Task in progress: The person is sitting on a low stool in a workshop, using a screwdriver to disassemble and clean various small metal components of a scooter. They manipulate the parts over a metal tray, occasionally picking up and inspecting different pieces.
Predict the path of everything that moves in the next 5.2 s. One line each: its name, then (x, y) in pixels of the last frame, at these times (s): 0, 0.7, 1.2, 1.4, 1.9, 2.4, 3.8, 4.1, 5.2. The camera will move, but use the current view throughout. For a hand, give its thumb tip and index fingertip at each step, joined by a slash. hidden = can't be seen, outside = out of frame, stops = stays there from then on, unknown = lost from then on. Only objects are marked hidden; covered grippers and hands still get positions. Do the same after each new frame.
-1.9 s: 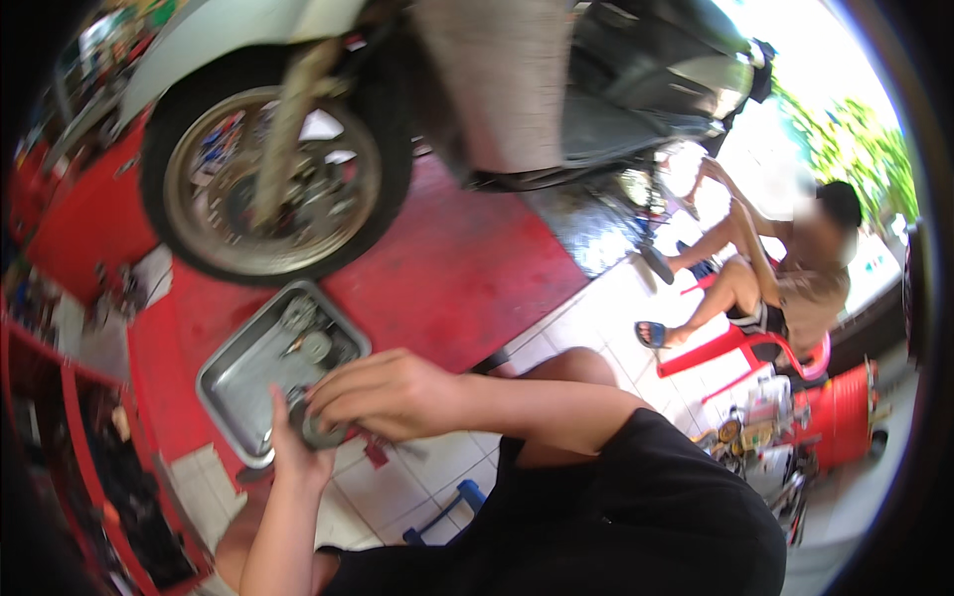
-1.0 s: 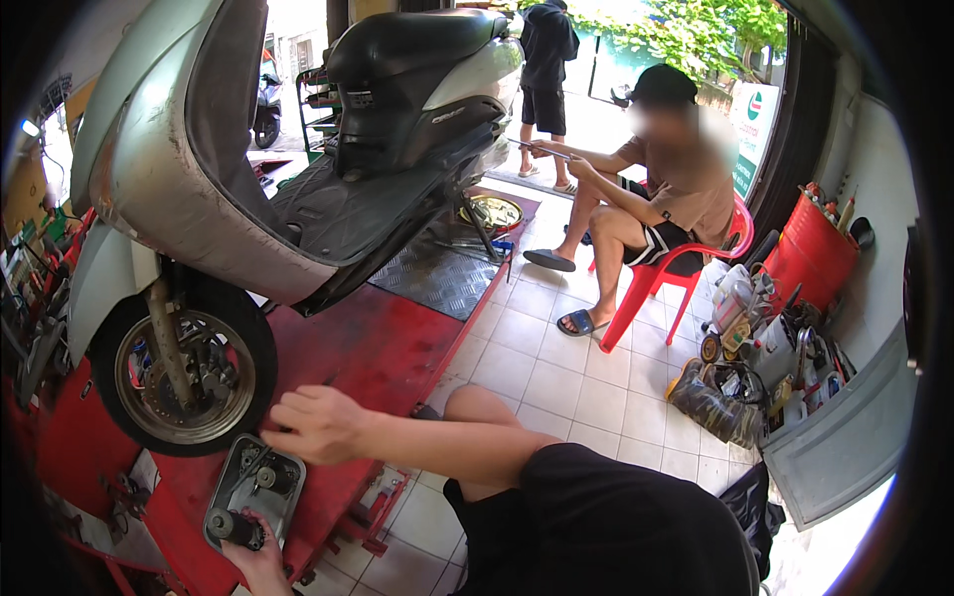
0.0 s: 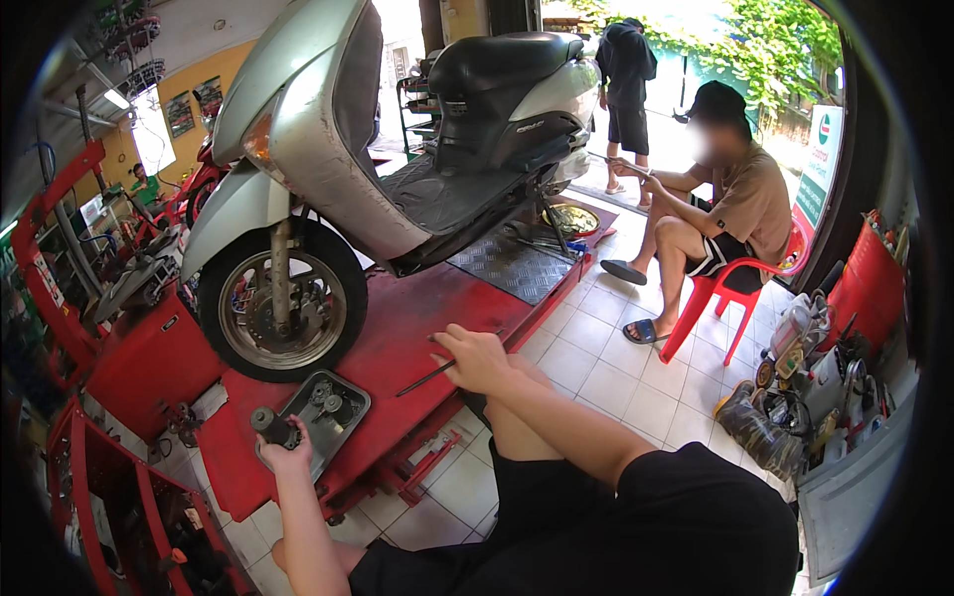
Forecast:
grey cylindrical starter motor: (276, 429) (269, 450) (254, 470) (253, 464) (262, 474) (238, 481) (203, 485) stops
long black screwdriver shaft: (444, 368) (492, 355) (520, 331) (548, 306) (509, 343) (453, 329) (505, 449) (506, 448) (513, 457)
left hand: (255, 433)/(270, 417) (245, 461)/(261, 441) (230, 477)/(245, 457) (232, 472)/(249, 452) (235, 482)/(252, 462) (220, 491)/(227, 467) (203, 480)/(209, 468) stops
right hand: (438, 357)/(439, 341) (483, 354)/(493, 343) (516, 329)/(523, 320) (545, 302)/(554, 297) (501, 341)/(512, 330) (458, 329)/(459, 319) (514, 446)/(514, 447) (511, 447)/(506, 446) (522, 447)/(514, 445)

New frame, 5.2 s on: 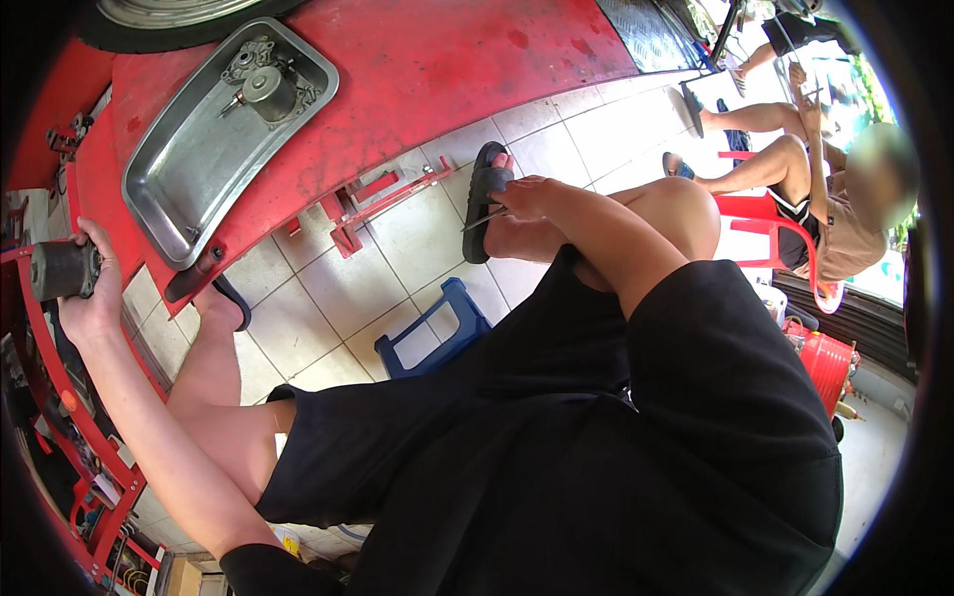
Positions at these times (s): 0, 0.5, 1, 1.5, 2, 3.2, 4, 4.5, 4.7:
grey cylindrical starter motor: (64, 270) (65, 261) (85, 234) (96, 261) (67, 279) (78, 245) (82, 229) (93, 227) (86, 264)
long black screwdriver shaft: (493, 216) (486, 193) (500, 141) (257, 182) (204, 191) (246, 132) (238, 45) (316, 238) (387, 257)
left hand: (63, 261)/(68, 240) (63, 253)/(66, 235) (79, 245)/(76, 217) (80, 291)/(89, 242) (55, 276)/(52, 260) (64, 255)/(64, 232) (54, 250)/(60, 218) (75, 231)/(82, 207) (69, 265)/(75, 243)
right hand: (513, 210)/(501, 200) (498, 203)/(498, 194) (517, 146)/(498, 126) (269, 193)/(273, 168) (217, 213)/(223, 187) (276, 139)/(279, 120) (263, 111)/(275, 94) (335, 259)/(345, 237) (394, 268)/(408, 250)

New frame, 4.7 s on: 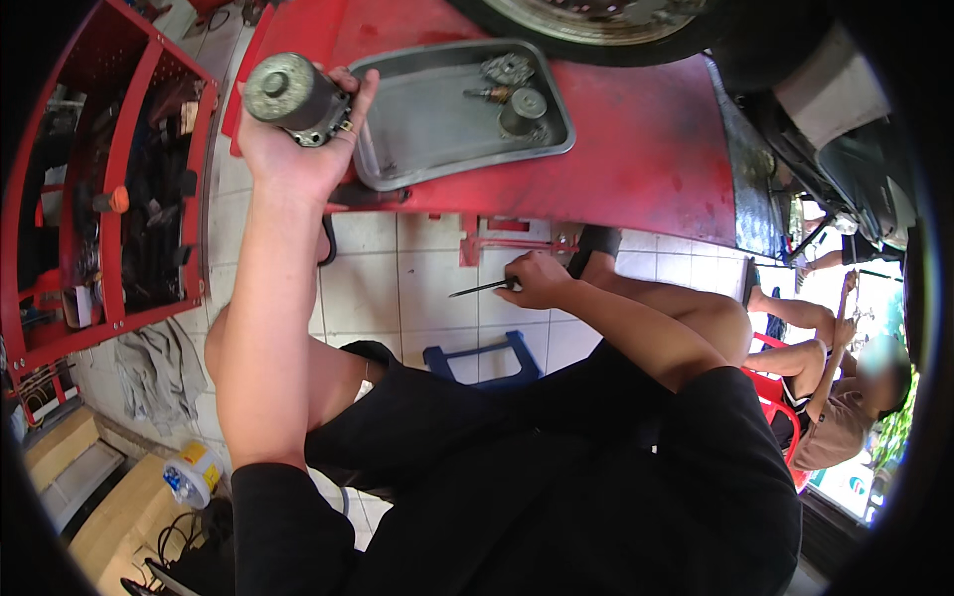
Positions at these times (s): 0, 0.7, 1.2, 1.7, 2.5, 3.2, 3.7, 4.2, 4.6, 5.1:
grey cylindrical starter motor: (298, 101) (175, 228) (164, 218) (227, 192) (501, 126) (470, 106) (509, 130) (512, 140) (513, 146) (513, 149)
long black screwdriver shaft: (496, 285) (405, 305) (381, 298) (403, 286) (573, 106) (608, 91) (583, 120) (561, 124) stops
small metal screw: hidden (377, 293) hidden hidden hidden (598, 124) (580, 140) hidden hidden hidden
left hand: (274, 85)/(310, 75) (158, 200)/(187, 191) (169, 186)/(184, 170) (198, 143)/(212, 139) (439, 59)/(512, 83) (430, 60)/(509, 78) (455, 70)/(531, 93) (456, 77)/(531, 103) (466, 86)/(530, 112) (474, 98)/(530, 115)
right hand: (498, 297)/(514, 289) (411, 312)/(414, 307) (389, 298)/(389, 300) (423, 305)/(425, 300) (564, 149)/(572, 125) (593, 145)/(599, 128) (575, 161)/(576, 140) (561, 165)/(574, 143) (548, 168)/(563, 146) (551, 170)/(562, 142)

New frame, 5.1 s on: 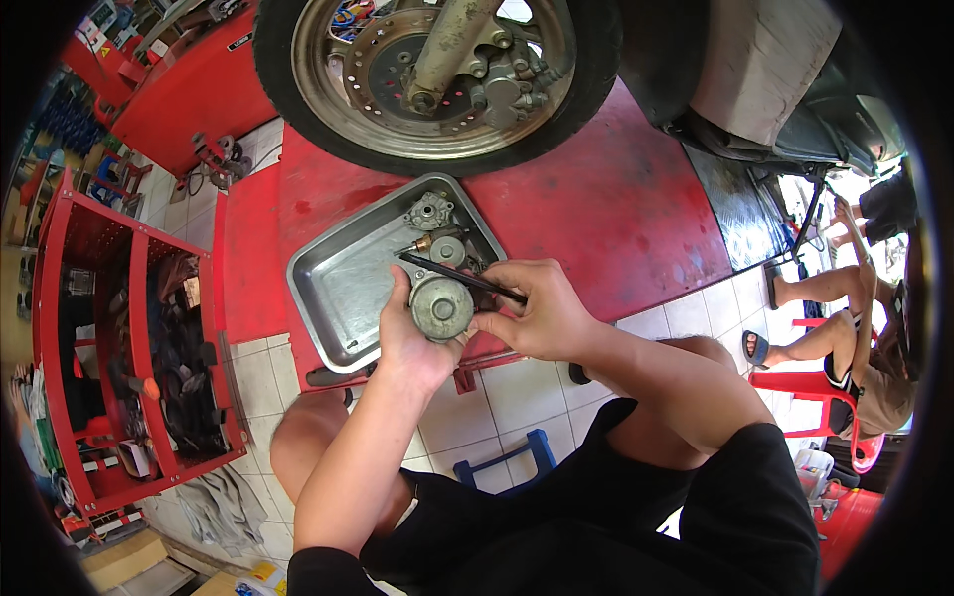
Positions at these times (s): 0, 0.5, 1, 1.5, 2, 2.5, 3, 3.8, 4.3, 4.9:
long black screwdriver shaft: (470, 280) (468, 282) (584, 257) (576, 266) (565, 292) (569, 292) (565, 300) (565, 298) (554, 334) (566, 306)
left hand: (392, 268)/(447, 267) (392, 274)/(454, 266) (391, 276)/(457, 263) (396, 275)/(463, 268) (401, 281)/(462, 270) (398, 280)/(461, 270) (399, 285)/(457, 276) (396, 287)/(457, 277) (395, 287)/(460, 279) (396, 274)/(464, 267)
right hand: (471, 328)/(479, 290) (478, 326)/(479, 288) (559, 281)/(545, 271) (541, 289)/(532, 288) (520, 319)/(509, 291) (519, 313)/(510, 274) (515, 323)/(505, 294) (510, 325)/(507, 303) (522, 349)/(503, 328) (533, 328)/(513, 285)

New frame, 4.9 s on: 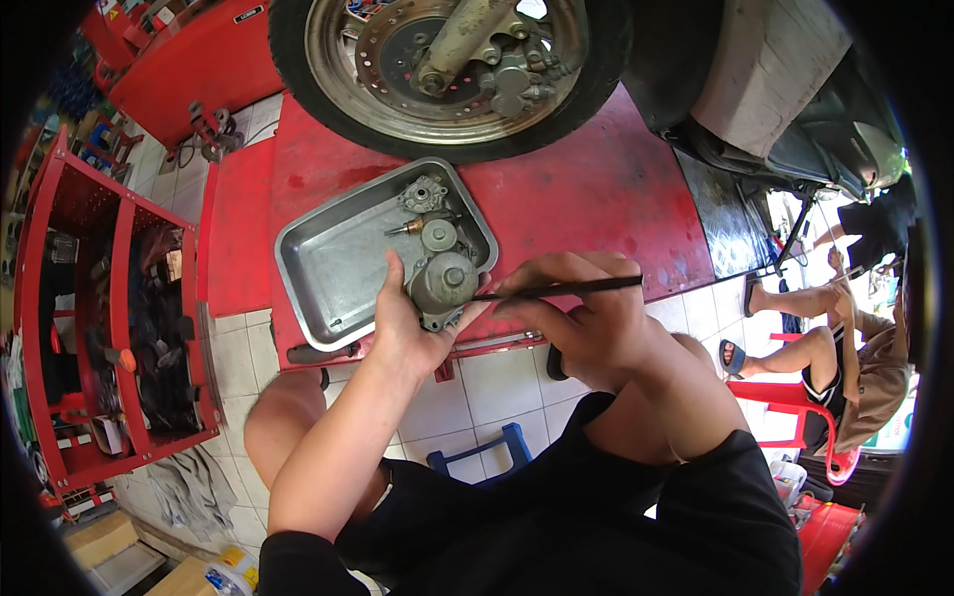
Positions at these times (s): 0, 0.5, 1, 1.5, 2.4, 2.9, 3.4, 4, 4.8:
grey cylindrical starter motor: (444, 286) (443, 290) (445, 292) (447, 291) (444, 295) (445, 290) (443, 292) (440, 290) (265, 195)
long black screwdriver shaft: (560, 289) (552, 300) (565, 275) (551, 282) (550, 272) (545, 274) (547, 290) (542, 291) (367, 292)
left hand: (387, 253)/(454, 251) (384, 248)/(454, 248) (380, 252)/(452, 254) (384, 254)/(455, 256) (397, 267)/(454, 265) (399, 263)/(445, 263) (395, 266)/(446, 266) (389, 262)/(440, 262) (224, 223)/(252, 182)
right hand: (526, 310)/(511, 264) (514, 319)/(512, 276) (514, 297)/(520, 256) (509, 304)/(506, 251) (503, 296)/(502, 279) (544, 279)/(537, 262) (527, 293)/(542, 274) (528, 297)/(541, 273) (372, 316)/(375, 303)

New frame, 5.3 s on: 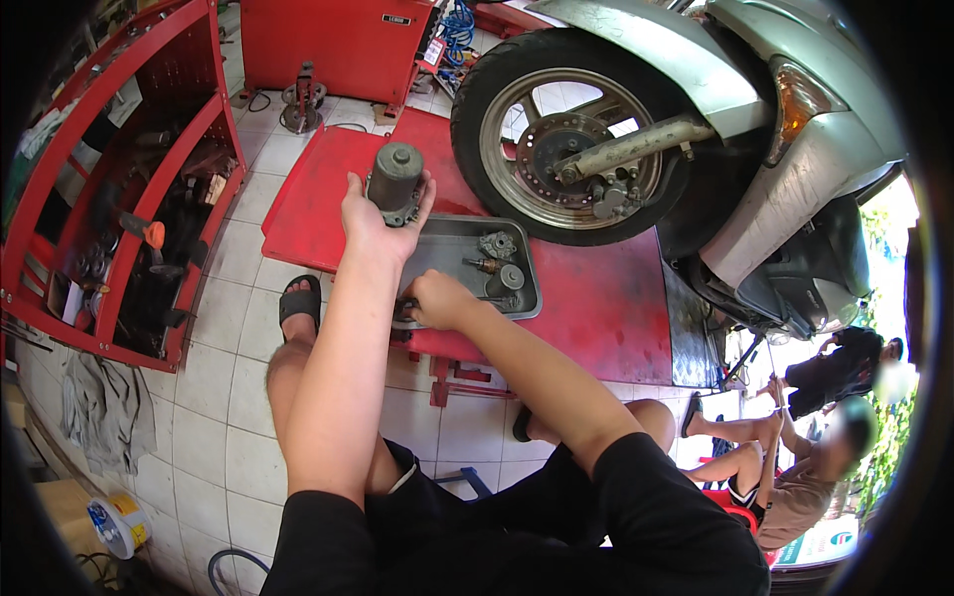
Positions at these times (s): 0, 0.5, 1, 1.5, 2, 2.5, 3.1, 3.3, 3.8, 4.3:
grey cylindrical starter motor: (396, 180) (439, 198) (537, 288) (541, 295) (534, 299) (536, 299) (533, 297) (528, 292) stops
long black screwdriver shaft: (408, 310) (494, 295) (569, 340) (578, 333) (569, 334) (576, 329) (592, 332) (617, 329) (579, 330) (577, 342)
left hand: (351, 177)/(398, 163) (398, 175)/(447, 178) (512, 247)/(533, 262) (518, 259)/(528, 271) (506, 264)/(522, 276) (508, 264)/(529, 279) (498, 267)/(533, 277) (493, 264)/(531, 268) (492, 257)/(527, 264) (490, 260)/(522, 266)
right hand: (411, 317)/(409, 306) (480, 317)/(479, 305) (548, 338)/(539, 323) (557, 331)/(551, 310) (545, 332)/(538, 310) (540, 341)/(524, 315) (556, 335)/(549, 310) (573, 320)/(582, 295) (554, 331)/(550, 315) (550, 340)/(552, 322)

